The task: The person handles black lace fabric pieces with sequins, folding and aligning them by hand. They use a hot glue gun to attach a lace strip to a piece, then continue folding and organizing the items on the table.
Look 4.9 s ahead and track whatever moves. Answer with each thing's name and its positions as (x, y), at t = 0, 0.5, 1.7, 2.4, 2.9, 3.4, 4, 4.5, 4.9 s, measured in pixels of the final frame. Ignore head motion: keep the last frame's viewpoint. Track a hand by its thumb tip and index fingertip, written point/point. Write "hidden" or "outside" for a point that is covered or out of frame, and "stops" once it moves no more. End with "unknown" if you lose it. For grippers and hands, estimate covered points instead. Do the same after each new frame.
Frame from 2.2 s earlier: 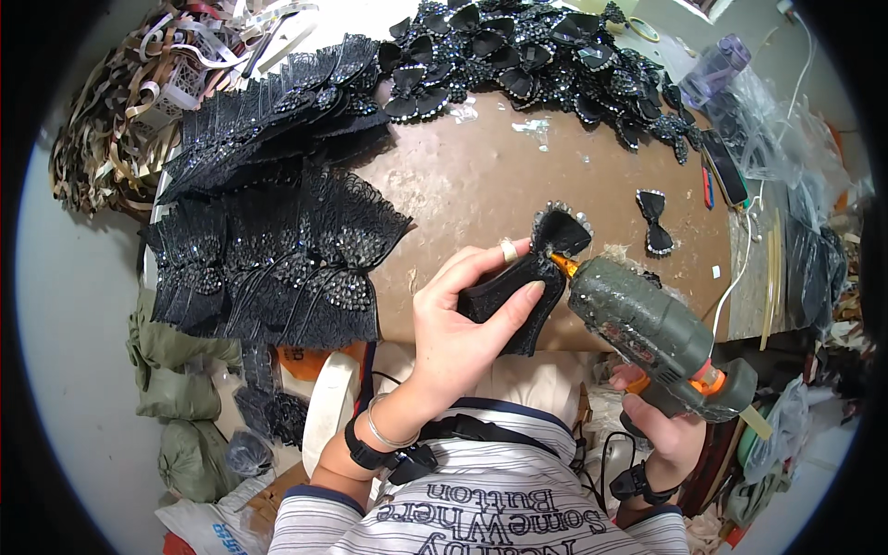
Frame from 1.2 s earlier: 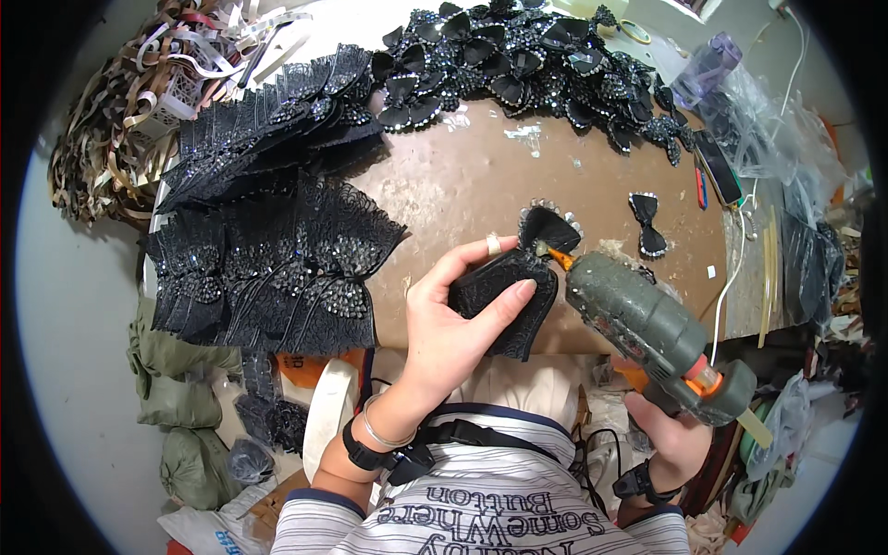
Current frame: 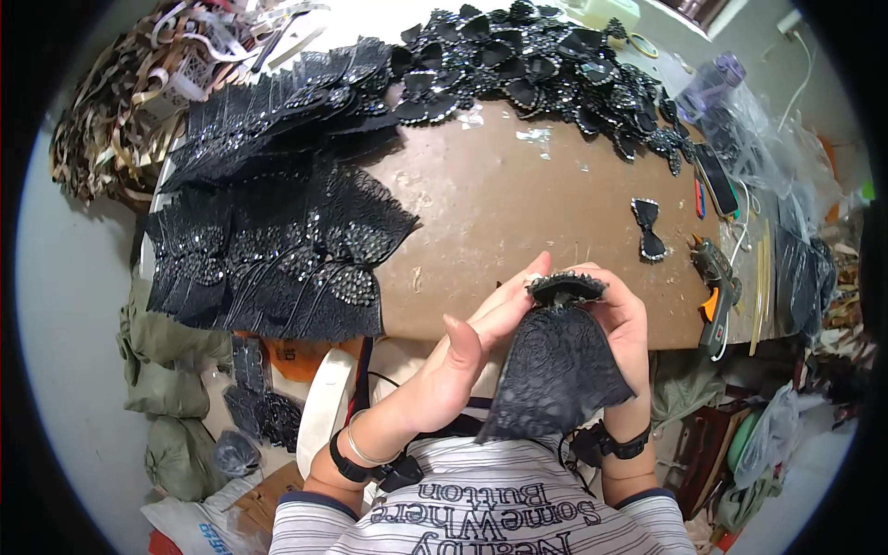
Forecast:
black lace bow with sequins: (559, 347) (552, 276) (512, 256) (456, 224) (496, 219) (518, 231) (493, 293) (493, 267) (480, 260)
black lace bow with sequins: hidden hidden (219, 138) (250, 102) (447, 242) (495, 249) (463, 253) (445, 273) (318, 71)
left hand: (450, 321)/(549, 273) (477, 342)/(507, 276) (212, 130)/(205, 130) (213, 138)/(208, 120) (385, 287)/(388, 231) (399, 280)/(406, 227) (386, 314)/(379, 275) (375, 300)/(380, 293) (282, 96)/(280, 83)
right hand: (560, 323)/(563, 276) (546, 292)/(536, 270) (519, 249)/(514, 237) (446, 216)/(446, 216) (489, 197)/(448, 194) (501, 227)/(457, 216) (501, 274)/(444, 251) (506, 249)/(471, 241) (490, 240)/(479, 232)

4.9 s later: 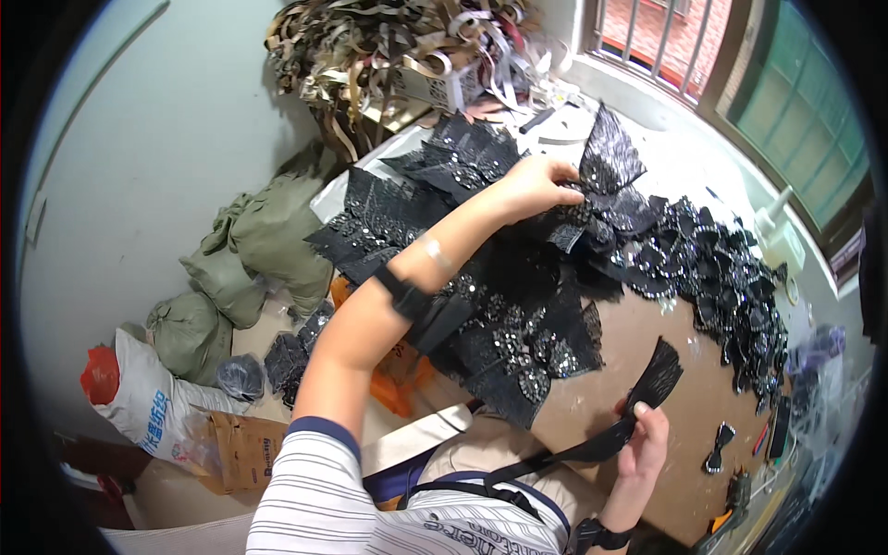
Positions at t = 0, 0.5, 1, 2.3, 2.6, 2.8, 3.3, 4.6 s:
black lace bow with sequins: (627, 416) (622, 395) (643, 362) (654, 401) (637, 442) (638, 436) (636, 433) (644, 436)
black lace bow with sequins: (590, 187) (579, 211) hidden hidden hidden hidden hidden hidden
black lace bow with sequins: (465, 164) (465, 163) (623, 270) (605, 402) (604, 422) (609, 415) (611, 403) (618, 406)
left hand: (577, 203)/(572, 184) (470, 188)/(456, 166) (561, 286)/(573, 254) (577, 427)/(592, 396) (550, 418)/(577, 413) (559, 406)/(585, 405) (563, 389)/(602, 367) (565, 397)/(594, 403)
right hand: (644, 408)/(636, 397) (633, 390)/(627, 382) (666, 349)/(637, 324) (637, 420)/(634, 384) (638, 453)/(624, 427) (643, 440)/(627, 423) (644, 416)/(630, 404) (648, 424)/(636, 408)

